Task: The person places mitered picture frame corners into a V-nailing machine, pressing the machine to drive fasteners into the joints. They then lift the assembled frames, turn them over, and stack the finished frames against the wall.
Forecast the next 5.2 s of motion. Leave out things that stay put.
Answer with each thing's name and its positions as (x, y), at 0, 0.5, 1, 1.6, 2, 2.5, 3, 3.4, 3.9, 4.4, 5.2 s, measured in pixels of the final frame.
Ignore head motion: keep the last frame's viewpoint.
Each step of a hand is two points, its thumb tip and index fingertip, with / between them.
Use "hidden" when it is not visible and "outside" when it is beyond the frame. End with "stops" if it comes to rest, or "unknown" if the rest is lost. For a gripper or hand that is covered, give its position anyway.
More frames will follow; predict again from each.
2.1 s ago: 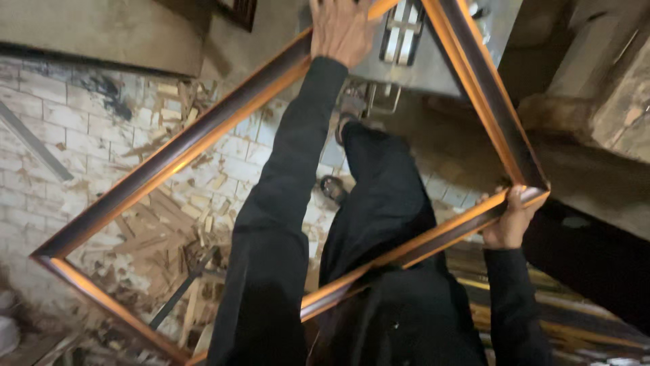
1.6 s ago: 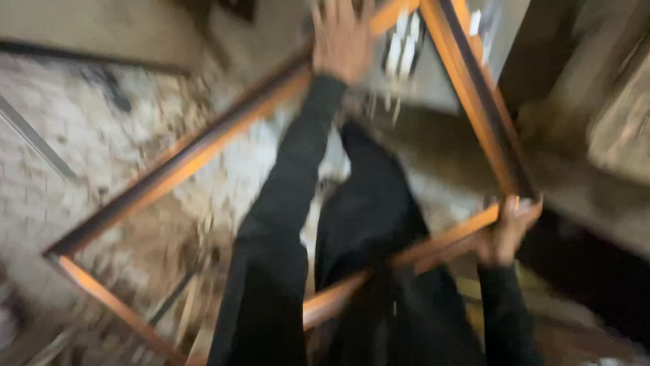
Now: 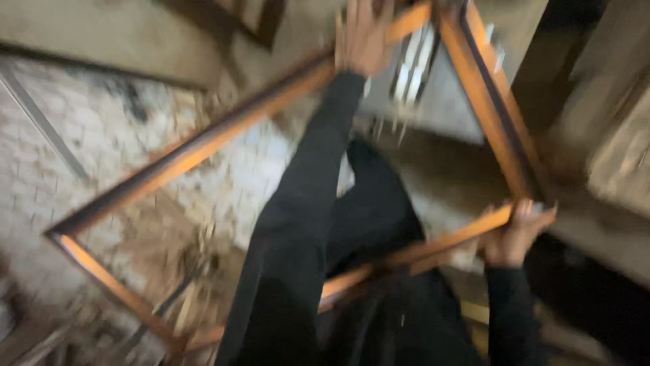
dark brown picture frame with copper trim: (303, 183) (312, 185) (300, 194) (323, 178) (307, 170) (309, 199) (73, 312) (211, 286) (247, 238) (296, 206) (303, 194)
right hand: (523, 192)/(556, 188) (523, 200)/(550, 196) (530, 195)/(558, 192) (528, 181)/(531, 173) (351, 120)/(381, 61) (219, 149)/(198, 117) (91, 236)/(76, 183) (555, 270)/(642, 229) (491, 231)/(508, 231) (529, 186)/(548, 187) (525, 179)/(545, 183)

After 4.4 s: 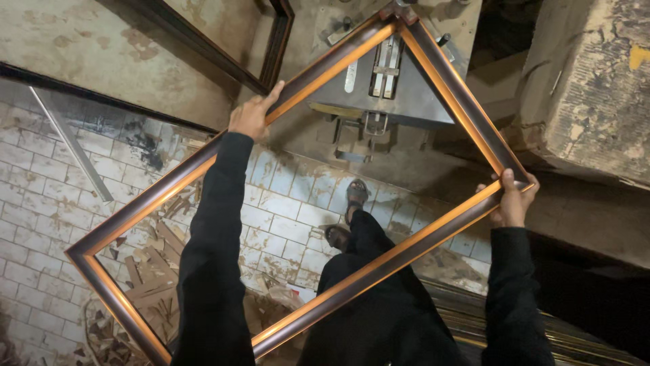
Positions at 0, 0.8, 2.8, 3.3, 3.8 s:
dark brown picture frame with copper trim: (300, 203) (306, 193) (319, 202) stops
left hand: (265, 125)/(283, 77) (302, 99)/(297, 60) unknown
right hand: (506, 164)/(524, 165) (502, 160)/(521, 164) (498, 182)/(514, 183) stops

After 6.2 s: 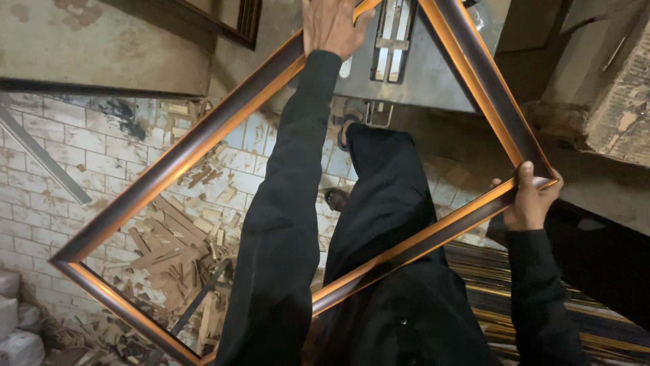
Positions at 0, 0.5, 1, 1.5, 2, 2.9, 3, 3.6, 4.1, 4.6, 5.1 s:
dark brown picture frame with copper trim: (310, 183) (302, 182) (306, 185) (297, 190) (296, 192) (286, 207) (223, 210) (186, 209) (209, 107) outside outside
right hand: (527, 157)/(547, 158) (530, 155)/(546, 151) (530, 162)/(548, 162) (534, 149)/(546, 146) (530, 139)/(540, 137) (420, 265)/(427, 244) (327, 271)/(330, 248) (246, 261)/(245, 247) (373, 190)/(381, 162) (453, 190)/(476, 173) (401, 196)/(426, 180)

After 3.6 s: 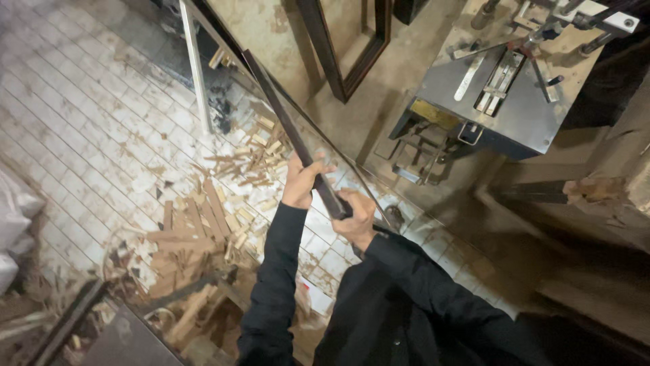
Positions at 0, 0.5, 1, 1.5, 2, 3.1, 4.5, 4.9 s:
dark brown picture frame with copper trim: (310, 147) (343, 104) (353, 38) outside outside outside hidden hidden
left hand: (323, 167)/(316, 146) (337, 144)/(339, 111) (335, 60)/(340, 16) outside outside outside (495, 225)/(511, 219) (487, 246)/(504, 238)
right hand: (329, 207)/(339, 191) (436, 206)/(449, 186) (499, 237)/(520, 231) (453, 224)/(477, 219) (422, 212)/(446, 212) (416, 213)/(438, 219) outside outside

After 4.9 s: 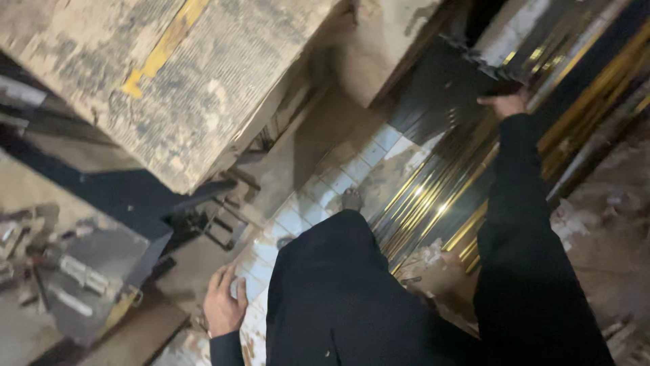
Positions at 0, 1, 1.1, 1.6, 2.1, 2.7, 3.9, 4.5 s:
two-piece brown picture frame with copper trim: (482, 102) (414, 225) (407, 239) (344, 291) outside outside outside outside
left hand: (242, 280)/(235, 262) (327, 278)/(301, 249) (332, 282)/(302, 253) (274, 329)/(246, 337) outside outside outside outside
right hand: (475, 85)/(513, 54) (434, 204)/(465, 184) (431, 223)/(460, 204) unknown

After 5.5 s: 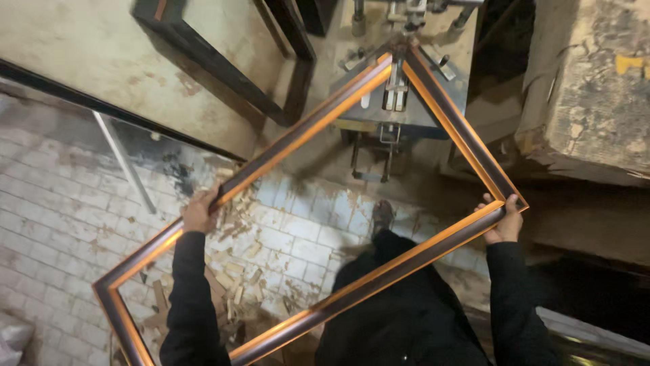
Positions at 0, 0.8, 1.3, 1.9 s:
two-piece brown picture frame with copper trim: (305, 224) (327, 213) (330, 209) (331, 206)
left hand: (218, 212)/(221, 178) (242, 183)/(252, 147) (313, 138)/(311, 102) (366, 91)/(367, 61)
right hand: (520, 187)/(497, 182) (536, 169)/(514, 170) (532, 172)/(509, 177) (530, 171)/(508, 179)

